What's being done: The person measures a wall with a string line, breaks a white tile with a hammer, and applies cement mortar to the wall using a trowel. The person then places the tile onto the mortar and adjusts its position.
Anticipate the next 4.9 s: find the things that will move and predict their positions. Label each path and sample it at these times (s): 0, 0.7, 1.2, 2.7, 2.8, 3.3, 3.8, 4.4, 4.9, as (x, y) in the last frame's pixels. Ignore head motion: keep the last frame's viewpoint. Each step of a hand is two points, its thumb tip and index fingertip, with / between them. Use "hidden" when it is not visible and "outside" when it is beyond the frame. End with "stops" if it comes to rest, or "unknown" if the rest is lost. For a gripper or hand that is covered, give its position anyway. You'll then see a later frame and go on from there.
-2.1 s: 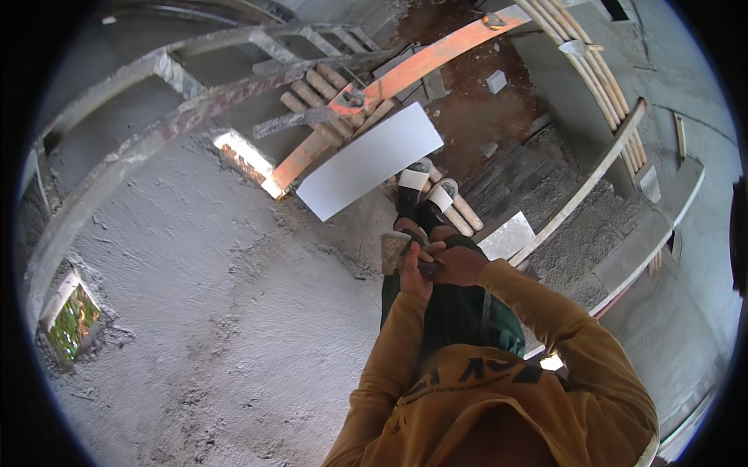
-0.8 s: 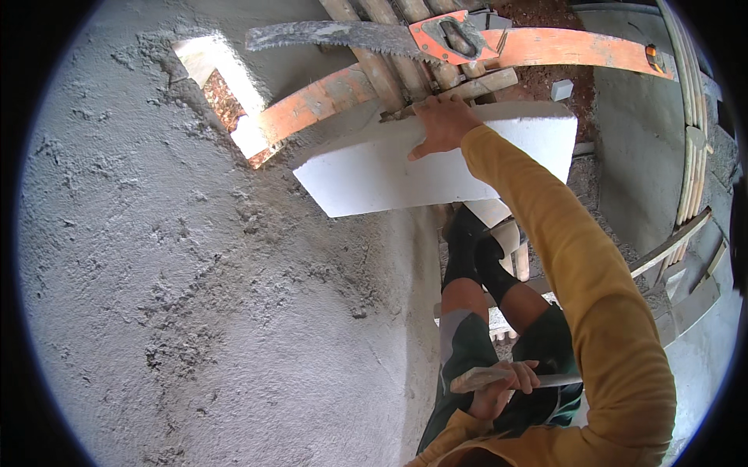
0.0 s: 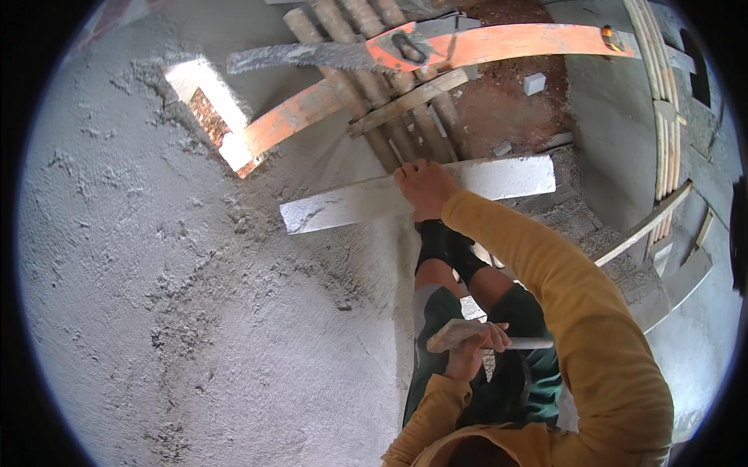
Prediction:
long white concrete block: (417, 194) (565, 217) (548, 285) (477, 232) (480, 230) (493, 246) stops
hatchet hammer with metal handle: (470, 339) (448, 326) (348, 97) (534, 104) (545, 117) (521, 194) (509, 220) (517, 241) (516, 230)
left hand: (484, 330)/(487, 348) (436, 307)/(444, 328) (354, 29)/(376, 122) (548, 92)/(523, 111) (554, 114)/(530, 131) (537, 199)/(523, 190) (434, 44)/(428, 43) (418, 36)/(404, 36) (431, 35)/(420, 38)
right hand: (423, 209)/(409, 178) (562, 268)/(587, 255) (534, 317)/(551, 319) (444, 258)/(458, 276) (446, 257)/(460, 274) (486, 240)/(511, 233) (488, 232)/(487, 224) (495, 242)/(495, 237) (496, 236)/(497, 231)

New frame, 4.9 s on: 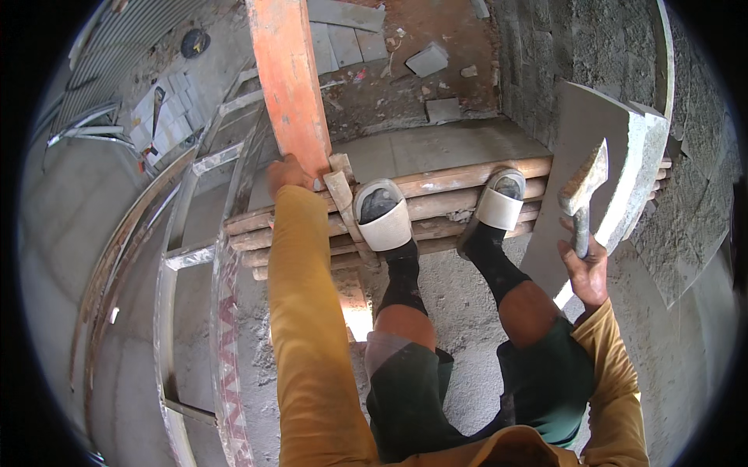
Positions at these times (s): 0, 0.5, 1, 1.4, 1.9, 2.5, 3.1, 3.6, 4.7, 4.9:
long white concrete block: (590, 193) (590, 193) (590, 193) (590, 193) (590, 193) (583, 184) (564, 185) (576, 187) hidden hidden
hatchet hammer with metal handle: (582, 198) (535, 180) (530, 416) (538, 439) outside outside outside hidden hidden hidden
small bunch of nails: hidden (432, 327) (474, 466) (443, 460) hidden hidden hidden hidden hidden hidden
left hand: (293, 155)/(298, 167) (418, 297)/(435, 293) (490, 450)/(498, 439) (445, 458)/(454, 436) outside/(480, 458) outside outside unknown
right hand: (563, 246)/(563, 225) (506, 309)/(500, 280) outside/(509, 438) outside/(523, 455) outside (557, 272)/(589, 252) (547, 237)/(582, 218) (559, 270)/(584, 253) unknown

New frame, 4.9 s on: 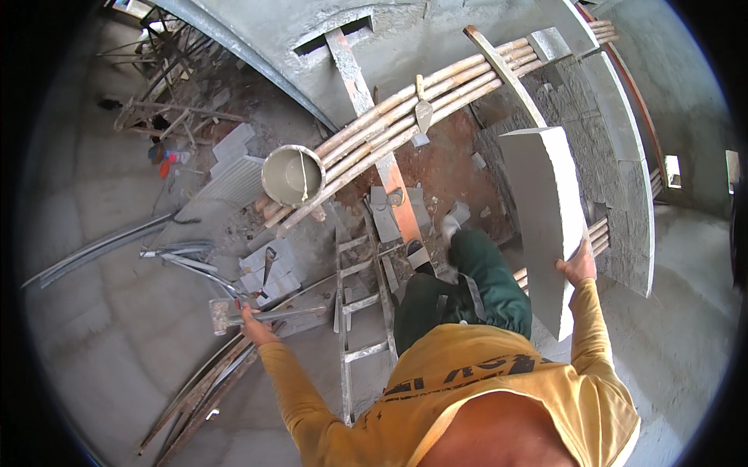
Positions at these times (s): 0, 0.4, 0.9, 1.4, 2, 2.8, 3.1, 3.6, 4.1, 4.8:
long white concrete block: (545, 222) (500, 148) (471, 43) (477, 30) (486, 35) (546, 60) (563, 65) (568, 73) (543, 80) (495, 80)
hatchet hammer with metal handle: (249, 316) (203, 302) (212, 105) (223, 1) outside outside outside outside outside (605, 30)
left hand: (237, 304)/(249, 312) (201, 283)/(207, 290) (226, 100)/(219, 116) (239, 1)/outside outside outside outside outside outside (605, 38)/(597, 30)
right hand: (560, 264)/(585, 239) (521, 190)/(542, 172) (481, 99)/(507, 94) (473, 85)/(508, 92) (476, 100)/(510, 114) (512, 97)/(533, 124) (526, 91)/(543, 119) (526, 82)/(532, 115) (505, 63)/(501, 92) (479, 52)/(460, 75)

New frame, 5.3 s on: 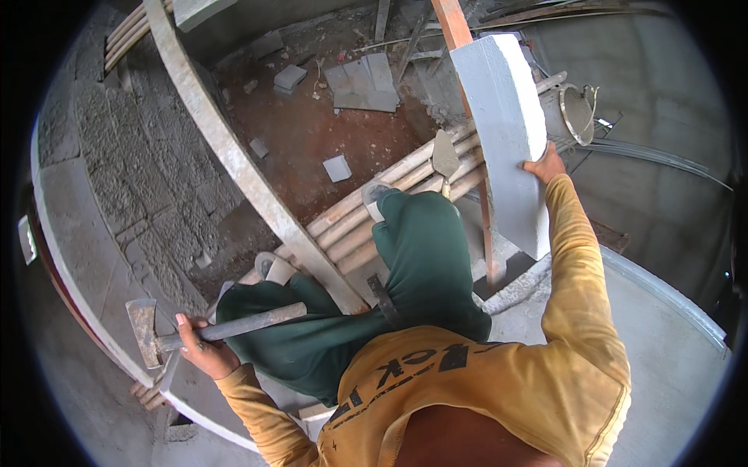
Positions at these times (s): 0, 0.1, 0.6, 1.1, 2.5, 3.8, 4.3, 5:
long white concrete block: (508, 140) (504, 136) (503, 137) (507, 127) (292, 240) stops
hatchet hammer with metal handle: (193, 335) (199, 317) (224, 249) (260, 220) (327, 145) hidden hidden hidden
left hand: (175, 318)/(197, 327) (177, 301)/(196, 310) (211, 230)/(231, 241) (254, 199)/(265, 219) (344, 146)/(346, 164) (292, 172)/(306, 177) (279, 150)/(293, 150) (150, 186)/(164, 169)
right hand: (522, 166)/(544, 147) (517, 161)/(537, 144) (507, 153)/(518, 137) (519, 129)/(530, 137) (357, 172)/(352, 165) (420, 211)/(425, 213) (365, 143)/(364, 141) (195, 174)/(196, 166)

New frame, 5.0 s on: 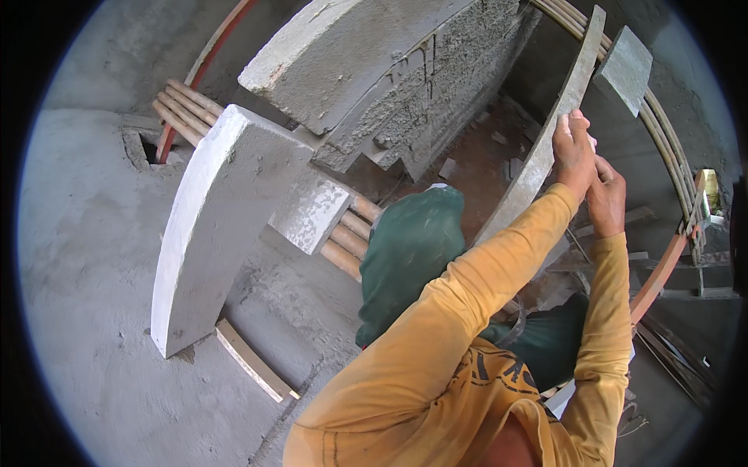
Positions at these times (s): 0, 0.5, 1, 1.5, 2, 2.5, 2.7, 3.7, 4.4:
thin string line: hidden hidden hidden hidden (331, 1) (331, 1) (331, 1) outside hidden
small bunch of nails: hidden (551, 148) (540, 160) stops
left hand: (573, 110)/(584, 126) (512, 104)/(508, 91) (500, 190)/(516, 164) (560, 246)/(571, 217) (553, 222)/(562, 209) (540, 164)/(541, 160) (409, 65)/(408, 63) outside outside
right hand: (583, 162)/(577, 157) (551, 158)/(553, 163) (540, 174)/(544, 175) (538, 173)/(546, 174) (587, 178)/(595, 180) (582, 328)/(582, 328) (561, 335)/(558, 336) (555, 344)/(548, 345) (534, 367)/(531, 374)

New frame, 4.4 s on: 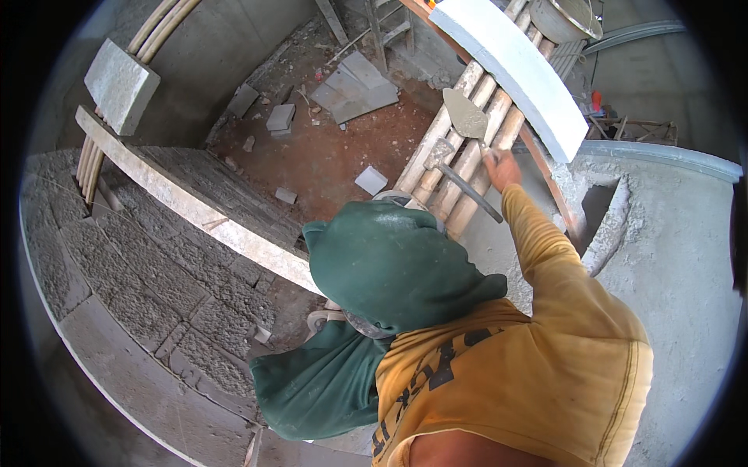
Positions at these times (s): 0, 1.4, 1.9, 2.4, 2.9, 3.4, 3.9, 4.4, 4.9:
hatchet hammer with metal handle: (453, 176) (136, 221) (173, 295) (184, 299) (186, 307) (192, 311) (199, 334) (200, 342) outside
right hand: (482, 158)/(492, 156) (160, 232)/(149, 220) (199, 302)/(190, 292) (212, 306)/(203, 295) (215, 314)/(206, 304) (220, 316)/(212, 307) (224, 340)/(216, 335) (225, 347)/(218, 343) outside

